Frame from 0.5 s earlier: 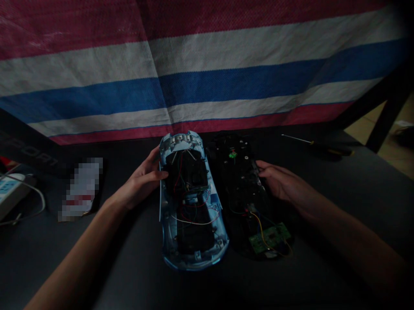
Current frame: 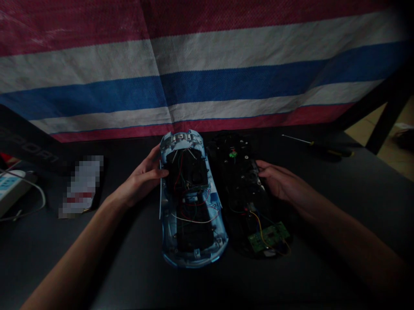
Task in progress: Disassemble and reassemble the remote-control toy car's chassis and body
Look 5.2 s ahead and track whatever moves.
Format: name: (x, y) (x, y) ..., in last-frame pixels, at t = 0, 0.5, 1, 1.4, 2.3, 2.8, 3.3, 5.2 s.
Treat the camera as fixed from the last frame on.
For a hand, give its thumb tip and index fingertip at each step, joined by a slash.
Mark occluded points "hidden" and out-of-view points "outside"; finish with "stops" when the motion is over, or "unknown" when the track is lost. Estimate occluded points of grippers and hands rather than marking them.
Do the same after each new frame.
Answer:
right hand: (253, 176)/(241, 166) (253, 177)/(243, 166) (253, 176)/(242, 166) (253, 176)/(242, 165) (252, 172)/(250, 165) (252, 172)/(248, 161) (251, 173)/(249, 165) unknown

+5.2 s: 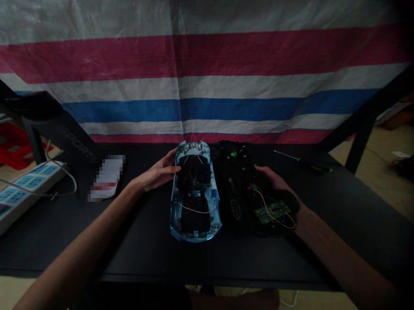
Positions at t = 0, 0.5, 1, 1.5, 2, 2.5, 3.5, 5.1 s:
black toy car chassis: hidden (252, 169) (264, 169) (194, 184) (195, 198) (195, 194) (191, 192) (191, 192)

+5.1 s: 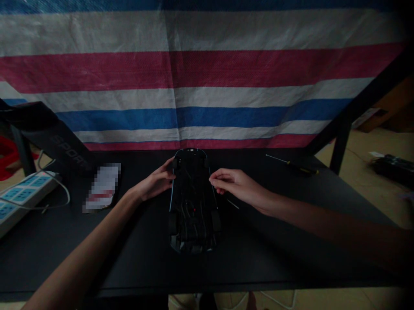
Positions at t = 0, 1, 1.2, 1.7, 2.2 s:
right hand: (209, 181)/(209, 182) (216, 194)/(215, 198) (215, 192)/(215, 196) (213, 185)/(211, 188) (208, 186)/(208, 188)

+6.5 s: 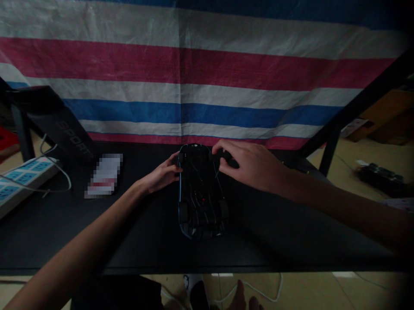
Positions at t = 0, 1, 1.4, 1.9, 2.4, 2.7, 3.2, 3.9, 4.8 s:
right hand: (220, 159)/(214, 155) (218, 160)/(214, 159) (225, 162)/(219, 159) (225, 161)/(223, 164) (220, 162)/(215, 160) (221, 156)/(220, 155) (222, 161)/(214, 157) (220, 156)/(220, 156) (219, 158)/(222, 162)

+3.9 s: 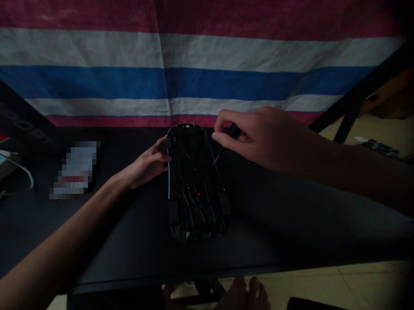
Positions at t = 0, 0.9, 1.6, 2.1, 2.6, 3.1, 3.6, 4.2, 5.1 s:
small black-handled screwdriver: (229, 138) (234, 137) (246, 125) (258, 155) (250, 156) (185, 166) (177, 166) (177, 140) (172, 143)
right hand: (216, 138)/(216, 137) (215, 140)/(219, 145) (236, 131)/(238, 139) (250, 161)/(248, 163) (246, 160)/(244, 161) (182, 175)/(183, 174) (174, 173)/(176, 172) (161, 145)/(168, 151) (154, 148)/(162, 154)

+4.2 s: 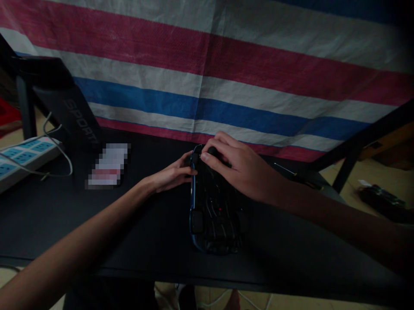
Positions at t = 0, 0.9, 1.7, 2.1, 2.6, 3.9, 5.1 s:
small black-handled screwdriver: (212, 155) (209, 157) (209, 159) (207, 157) (206, 159) (201, 161) (199, 164)
left hand: (198, 173)/(201, 153) (196, 171)/(201, 153) (196, 173)/(200, 153) (196, 173)/(200, 154) (196, 173)/(200, 156) (197, 172)/(200, 157) (196, 173)/(197, 164)
right hand: (200, 157)/(202, 163) (195, 158)/(197, 164) (198, 157)/(199, 159) (197, 157)/(198, 159) (199, 161)/(193, 161) (197, 157)/(196, 158) (192, 166)/(188, 167)

